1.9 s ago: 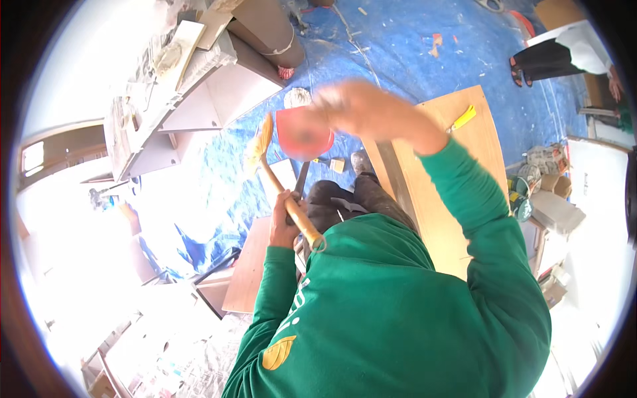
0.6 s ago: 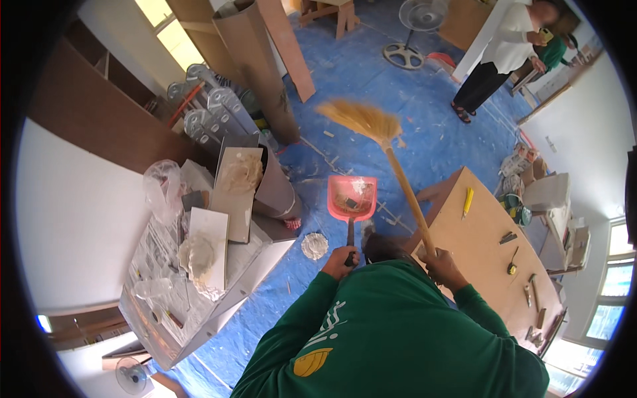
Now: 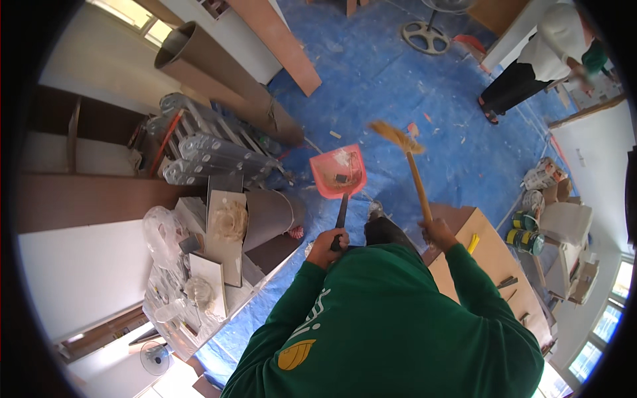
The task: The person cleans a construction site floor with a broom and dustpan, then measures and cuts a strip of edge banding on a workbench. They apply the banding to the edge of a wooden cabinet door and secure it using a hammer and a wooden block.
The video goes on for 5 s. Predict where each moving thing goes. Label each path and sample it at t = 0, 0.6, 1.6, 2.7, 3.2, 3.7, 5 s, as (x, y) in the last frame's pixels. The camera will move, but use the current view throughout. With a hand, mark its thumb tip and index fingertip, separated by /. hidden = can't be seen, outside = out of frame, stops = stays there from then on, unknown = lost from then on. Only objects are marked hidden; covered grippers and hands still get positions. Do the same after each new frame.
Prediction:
straw broom with wooden handle: (412, 165) (411, 123) (393, 0) outside outside outside (480, 4)
red dustpan with black handle: (338, 173) (343, 73) outside outside outside outside outside
left hand: (344, 232)/(342, 235) (341, 118)/(340, 121) outside outside outside outside outside
right hand: (419, 221)/(424, 228) (419, 173)/(430, 182) (397, 20)/(402, 30) outside outside outside (467, 3)/(472, 9)

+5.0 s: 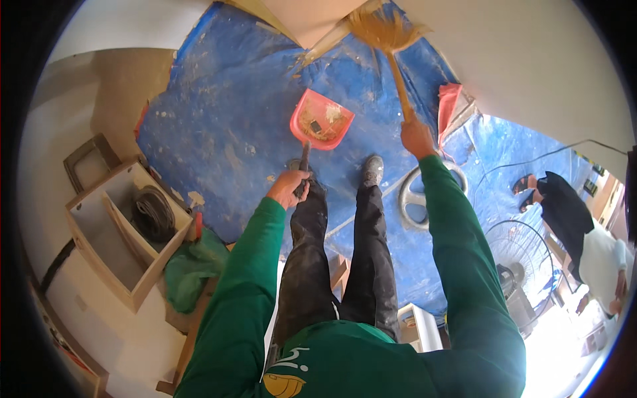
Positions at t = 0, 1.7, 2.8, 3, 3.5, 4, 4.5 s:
straw broom with wooden handle: (396, 72) (282, 150) (78, 254) (85, 272) (102, 279) stops
red dustpan with black handle: (320, 121) (257, 154) (180, 261) (173, 279) (169, 297) (179, 285) (174, 300)
green plastic bag: (193, 269) (193, 269) (193, 269) (193, 269) (193, 269) (195, 271) (211, 258)
left hand: (308, 172)/(306, 176) (284, 187)/(285, 191) (208, 263)/(212, 261) (193, 278)/(196, 277) (162, 293)/(161, 290) (174, 311)/(176, 303) (203, 296)/(206, 296)
right hand: (403, 124)/(411, 110) (334, 172)/(333, 154) (107, 249)/(105, 238) (106, 273)/(107, 266) (168, 281)/(165, 276) (154, 270)/(154, 270) (137, 300)/(138, 301)

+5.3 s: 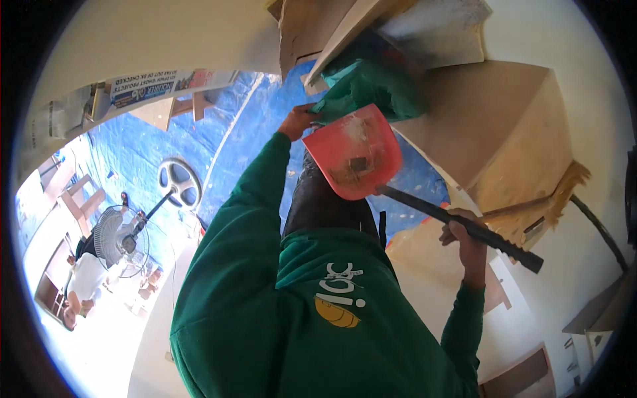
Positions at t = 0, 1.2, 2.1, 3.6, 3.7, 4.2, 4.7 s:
red dustpan with black handle: (355, 154) (351, 134) (347, 240) (271, 164) (253, 158) (253, 158) hidden
green plastic bag: (370, 90) (368, 80) (361, 74) (317, 127) (317, 127) (317, 127) hidden
left hand: (318, 113)/(323, 108) (382, 95)/(382, 90) (426, 67)/(416, 51) (226, 285)/(231, 284) (226, 281)/(231, 279) (139, 215)/(140, 206) (73, 199)/(81, 181)
right hand: (454, 223)/(451, 213) (426, 102)/(430, 101) (477, 219)/(479, 215) (308, 158)/(314, 154) (307, 156)/(315, 153) (213, 159)/(224, 155) (68, 206)/(68, 192)

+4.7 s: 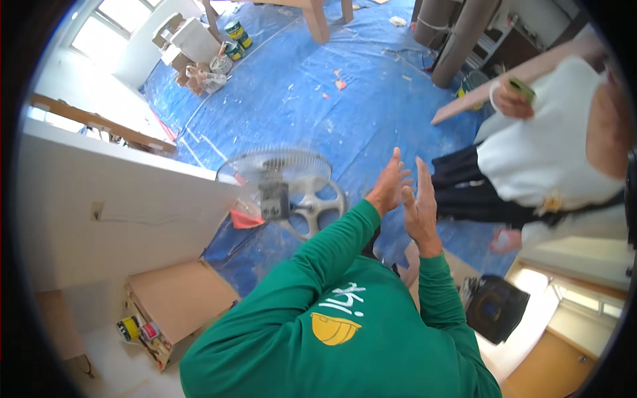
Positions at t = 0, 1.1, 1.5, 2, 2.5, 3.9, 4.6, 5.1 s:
left hand: (394, 150)/(403, 163) outside outside outside outside outside outside outside
right hand: (403, 184)/(415, 166) (416, 8)/(415, 12) outside outside outside outside outside outside

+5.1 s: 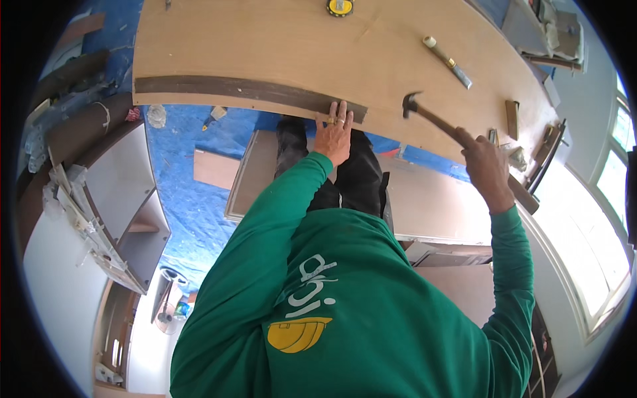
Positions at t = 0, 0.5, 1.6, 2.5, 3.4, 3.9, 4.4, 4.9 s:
claw hammer with wooden handle: (460, 137) (456, 122) (427, 108) (318, 107) stops
yellow utility knife: outside outside outside outside (146, 80) (145, 80) (149, 80) (165, 78)
left hand: (344, 137)/(349, 112) (345, 135)/(351, 113) (349, 130)/(346, 108) (169, 87)/(173, 96) (171, 85)/(176, 98) (170, 86)/(174, 98) (170, 92)/(175, 97) (167, 98)/(173, 95)
right hand: (468, 150)/(461, 128) (460, 130)/(462, 123) (436, 106)/(438, 98) outside (152, 81)/(144, 77) (150, 81)/(141, 77) (153, 81)/(146, 77) (169, 81)/(161, 77)

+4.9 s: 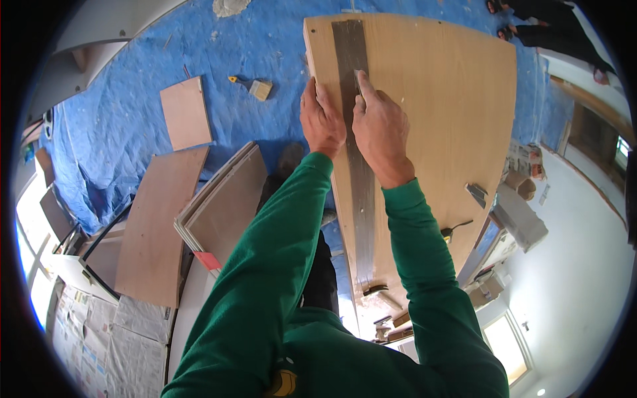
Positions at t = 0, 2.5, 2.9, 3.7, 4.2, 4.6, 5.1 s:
claw hammer with wooden handle: (385, 298) (391, 307) (393, 330) (403, 307) (401, 315) (397, 350) (404, 360)
yellow utility knife: (360, 84) (408, 281) stops
dark brown edge banding strip: (360, 169) (360, 169) (360, 169) (360, 169) (360, 169) (354, 180) (382, 203)
left hand: (322, 86)/(315, 79) (345, 272)/(363, 265) (344, 274)/(362, 266) (349, 274)/(363, 265) (349, 274)/(364, 264) (361, 274)/(376, 266) (410, 308)/(428, 306)
right hand: (362, 100)/(363, 75) (379, 294)/(382, 290) (377, 308)/(377, 306) (374, 292)/(376, 292) (376, 299)/(376, 298) (387, 334)/(390, 324) (397, 340)/(404, 332)

